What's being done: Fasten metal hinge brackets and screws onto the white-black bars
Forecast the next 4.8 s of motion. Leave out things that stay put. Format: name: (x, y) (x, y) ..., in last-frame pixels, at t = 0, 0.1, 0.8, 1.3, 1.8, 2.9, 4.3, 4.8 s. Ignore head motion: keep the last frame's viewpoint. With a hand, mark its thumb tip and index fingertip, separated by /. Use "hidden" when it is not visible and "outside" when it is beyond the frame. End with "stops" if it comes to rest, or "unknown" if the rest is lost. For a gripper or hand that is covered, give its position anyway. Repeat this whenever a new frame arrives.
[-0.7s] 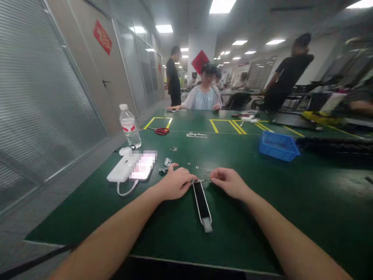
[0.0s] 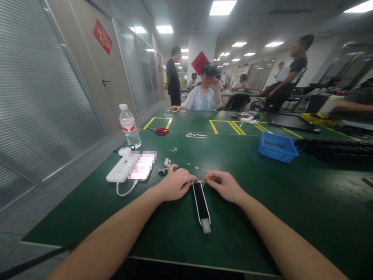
left hand: (189, 183)/(197, 183) (189, 184)/(197, 183) (190, 183)/(197, 183) (190, 183)/(197, 183) (190, 183)/(197, 181) (184, 178)/(191, 163) (188, 181)/(195, 176) (191, 181)/(195, 175)

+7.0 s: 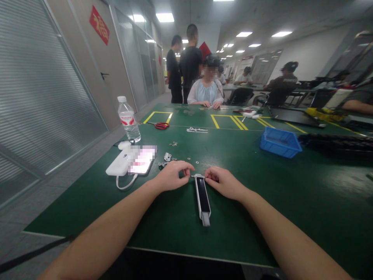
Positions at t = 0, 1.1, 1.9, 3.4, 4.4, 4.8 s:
left hand: (188, 176)/(195, 173) (189, 177)/(192, 176) (190, 179)/(195, 175) (190, 183)/(191, 158) (183, 172)/(188, 173) (183, 172)/(188, 171)

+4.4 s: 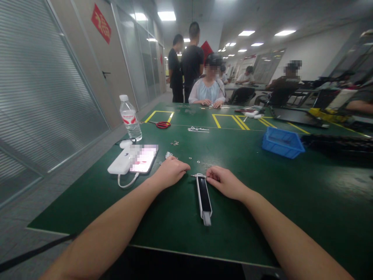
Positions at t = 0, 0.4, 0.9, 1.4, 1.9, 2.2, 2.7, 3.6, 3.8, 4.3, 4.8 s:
left hand: (185, 172)/(189, 172) (184, 171)/(189, 171) (184, 170)/(187, 170) (189, 174)/(193, 171) (191, 177)/(194, 172) (191, 178)/(193, 173) (192, 178)/(195, 174) (194, 178)/(197, 172) stops

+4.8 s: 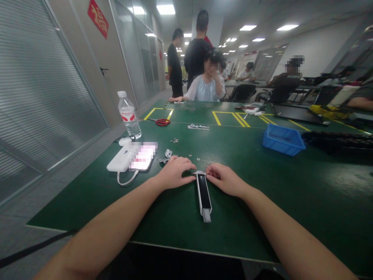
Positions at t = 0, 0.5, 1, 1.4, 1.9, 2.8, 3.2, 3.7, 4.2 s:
left hand: (195, 178)/(196, 172) (194, 176)/(194, 174) (195, 176)/(196, 174) (187, 173)/(192, 161) (184, 168)/(190, 165) (196, 170)/(198, 165) (199, 172)/(202, 168) (190, 172)/(195, 170) (191, 175)/(194, 174)
right hand: (208, 176)/(207, 177) (208, 177)/(207, 177) (207, 177)/(207, 178) (208, 177)/(207, 177) (208, 177)/(206, 177) (205, 173)/(205, 172) (205, 174)/(205, 178) (213, 170)/(214, 174) (212, 173)/(212, 177)

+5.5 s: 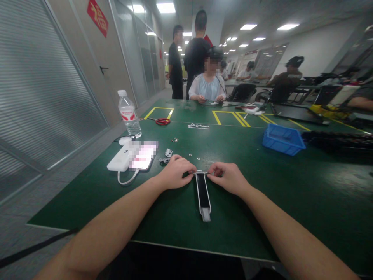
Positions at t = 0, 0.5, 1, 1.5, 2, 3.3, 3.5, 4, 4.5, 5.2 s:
left hand: (191, 175)/(195, 175) (191, 175)/(195, 175) (191, 176)/(195, 175) (192, 176)/(195, 175) (191, 176)/(195, 175) (183, 171)/(196, 161) (185, 164)/(193, 155) (188, 164)/(193, 147) (188, 164)/(194, 148) (184, 166)/(192, 157)
right hand: (210, 176)/(211, 176) (211, 176)/(209, 167) (210, 176)/(206, 166) (210, 176)/(204, 164) (207, 175)/(202, 165) (212, 166)/(205, 158) (208, 166)/(202, 157) (204, 168)/(198, 156) (204, 168)/(199, 157) (214, 167)/(206, 161)

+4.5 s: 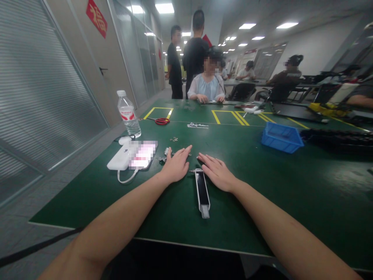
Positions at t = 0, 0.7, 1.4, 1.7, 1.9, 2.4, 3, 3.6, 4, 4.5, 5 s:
left hand: (187, 163)/(193, 147) (183, 165)/(191, 156) (188, 166)/(192, 163) (189, 168)/(192, 168) (189, 169)/(192, 168) (191, 170)/(192, 168) (191, 171)/(193, 169) (191, 172)/(192, 169) (190, 175)/(192, 168) (192, 175)/(192, 168) (192, 174)/(195, 168)
right hand: (202, 166)/(198, 156) (212, 165)/(205, 160) (214, 170)/(207, 165) (213, 170)/(207, 169) stops

